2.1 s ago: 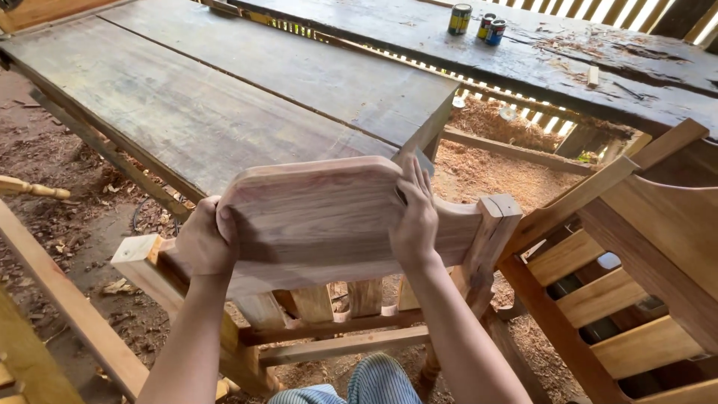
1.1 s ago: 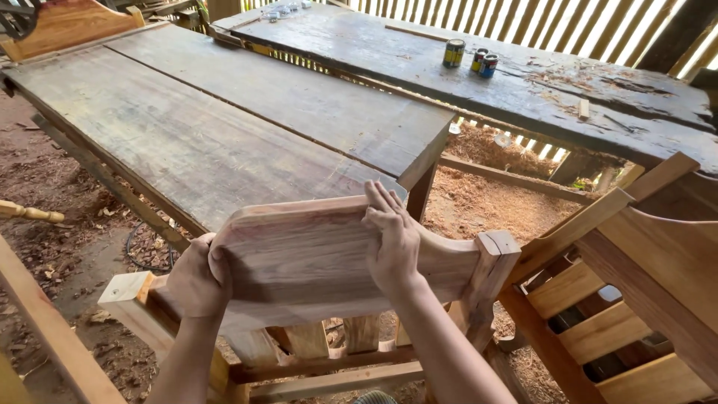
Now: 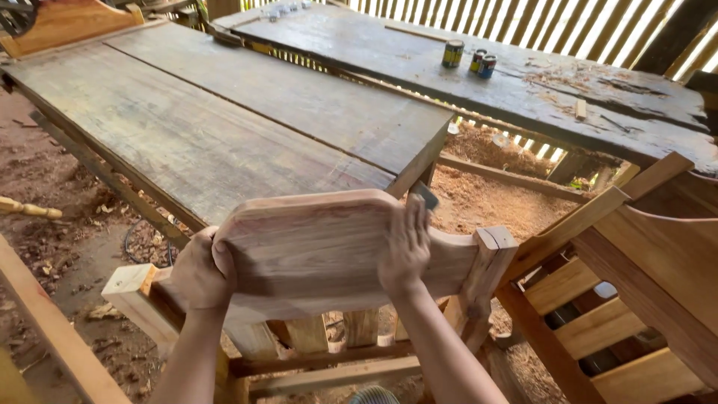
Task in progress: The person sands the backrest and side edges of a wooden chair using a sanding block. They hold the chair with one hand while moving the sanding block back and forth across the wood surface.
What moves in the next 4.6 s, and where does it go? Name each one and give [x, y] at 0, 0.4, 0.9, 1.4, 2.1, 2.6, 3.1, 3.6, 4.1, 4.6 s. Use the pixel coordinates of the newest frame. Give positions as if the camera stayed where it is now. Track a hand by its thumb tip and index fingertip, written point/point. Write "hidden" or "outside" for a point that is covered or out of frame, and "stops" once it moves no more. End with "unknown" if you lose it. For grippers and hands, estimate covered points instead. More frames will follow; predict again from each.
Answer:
small grey sanding block: [423, 199] [444, 222] [451, 231] [451, 233] [410, 215] [430, 226] [450, 239] [449, 234] [456, 236] [426, 226]
left hand: [218, 235]/[214, 237] [216, 238]/[210, 245] [207, 240]/[206, 236] [206, 241]/[205, 233] [206, 241]/[203, 239] [203, 242]/[200, 245] [208, 240]/[206, 247] stops
right hand: [404, 229]/[403, 204] [431, 245]/[430, 220] [434, 245]/[427, 226] [439, 254]/[427, 234] [416, 231]/[416, 211] [435, 235]/[429, 211] [472, 248]/[457, 217] [471, 241]/[447, 217] [472, 255]/[450, 234] [430, 240]/[422, 222]

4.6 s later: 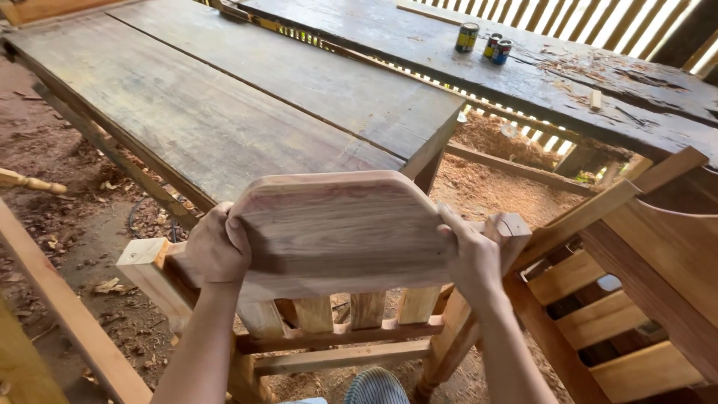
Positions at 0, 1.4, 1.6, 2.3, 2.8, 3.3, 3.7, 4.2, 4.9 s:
small grey sanding block: [443, 213] [270, 180] [353, 174] [323, 171] [243, 214] [259, 203] [299, 172] [281, 180] [270, 195]
left hand: [234, 217]/[228, 221] [242, 217]/[238, 214] [242, 219]/[236, 223] [310, 174]/[308, 138] [245, 222]/[235, 215] [247, 218]/[253, 201] [273, 186]/[286, 168] [260, 194]/[275, 173] [266, 208]/[259, 200]
right hand: [447, 227]/[439, 209] [310, 202]/[279, 196] [377, 195]/[359, 187] [315, 135]/[317, 166] [334, 130]/[341, 155] [330, 129]/[341, 151] [330, 129]/[339, 150] [329, 129]/[338, 151] [328, 133]/[347, 159]

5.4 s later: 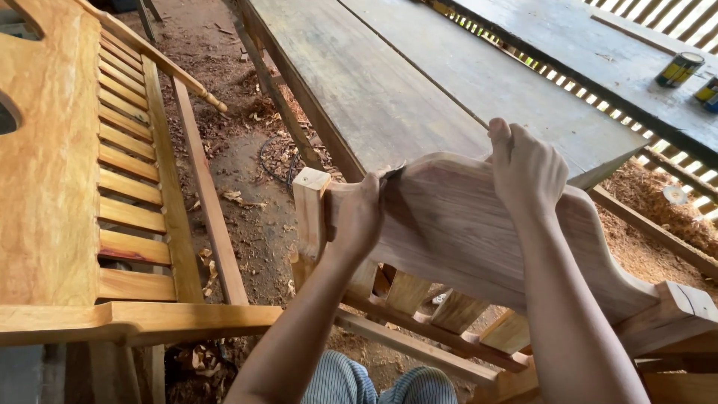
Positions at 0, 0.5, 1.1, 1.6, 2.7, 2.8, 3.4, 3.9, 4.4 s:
small grey sanding block: [389, 174] [365, 173] [365, 180] [371, 181] [351, 192] [359, 183] [361, 182] [405, 174] [391, 187]
left hand: [367, 179]/[380, 201] [356, 178]/[358, 183] [351, 188]/[350, 180] [365, 185]/[362, 185] [338, 202]/[346, 185] [343, 192]/[355, 172] [351, 202]/[356, 183] [401, 188]/[406, 163] [383, 198]/[386, 184]
right hand: [496, 126]/[505, 163] [496, 128]/[506, 164] [494, 127]/[506, 164] [492, 128]/[505, 164] [484, 133]/[499, 155] stops

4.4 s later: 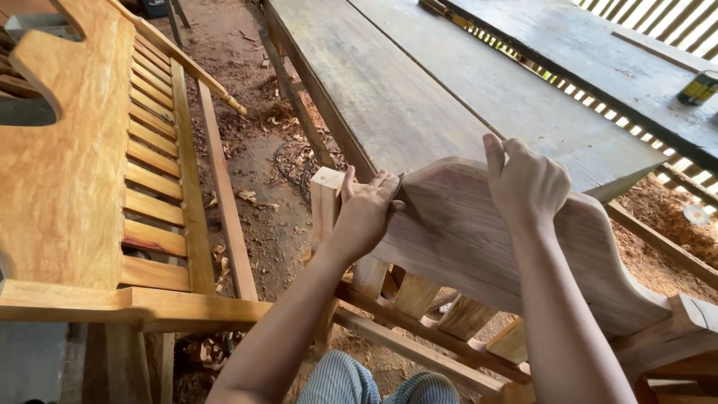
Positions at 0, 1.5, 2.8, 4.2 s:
small grey sanding block: [396, 184] [475, 163] [490, 169] [587, 183]
left hand: [387, 194]/[391, 181] [486, 174]/[479, 183] [506, 221]/[494, 161] [576, 243]/[595, 183]
right hand: [489, 139]/[509, 164] [607, 240]/[590, 259] stops

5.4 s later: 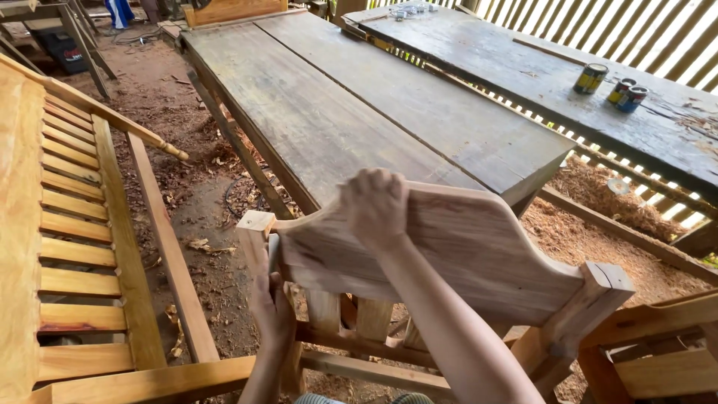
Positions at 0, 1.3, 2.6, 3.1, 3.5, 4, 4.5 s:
small grey sanding block: [274, 254] [347, 184] [484, 213] [413, 222] [385, 220] [345, 228] [338, 240]
left hand: [278, 277]/[274, 259] [333, 193]/[332, 175] [327, 218]/[330, 236] [319, 236]/[323, 243] [320, 234]/[326, 244] [327, 242]/[326, 231] [329, 255]/[305, 214]
right hand: [344, 192]/[362, 183] [361, 156]/[352, 151] [492, 212]/[466, 204] [426, 222]/[398, 213] [405, 229]/[381, 215] [354, 230]/[342, 230] [354, 242]/[338, 241]

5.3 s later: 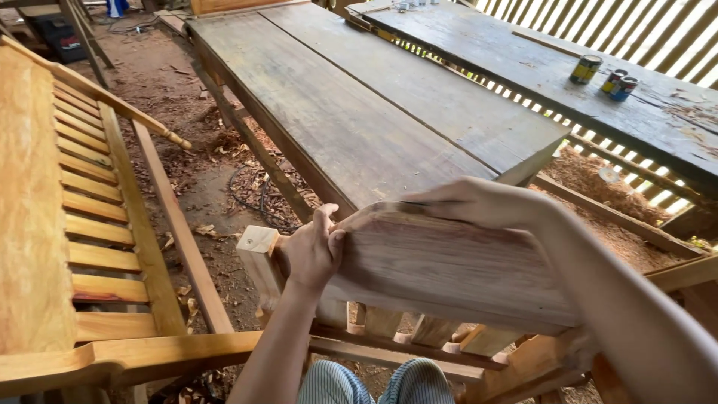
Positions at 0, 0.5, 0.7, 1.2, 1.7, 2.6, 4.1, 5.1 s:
small grey sanding block: [413, 206] [469, 220] [567, 255] [551, 243] [575, 267] [467, 218] [334, 230] [342, 223]
left hand: [340, 227]/[328, 200] [402, 198]/[394, 215] [395, 199]/[385, 210] [390, 198]/[384, 203] [388, 197]/[381, 204] [344, 250]/[321, 235] [339, 221]/[347, 220] [349, 212]/[353, 213]
right hand: [436, 212]/[411, 202] [502, 223]/[476, 216] [576, 260]/[549, 246] [564, 250]/[535, 228] [569, 277]/[538, 253] [487, 219]/[461, 210] [432, 197]/[461, 221] [431, 194]/[461, 219]

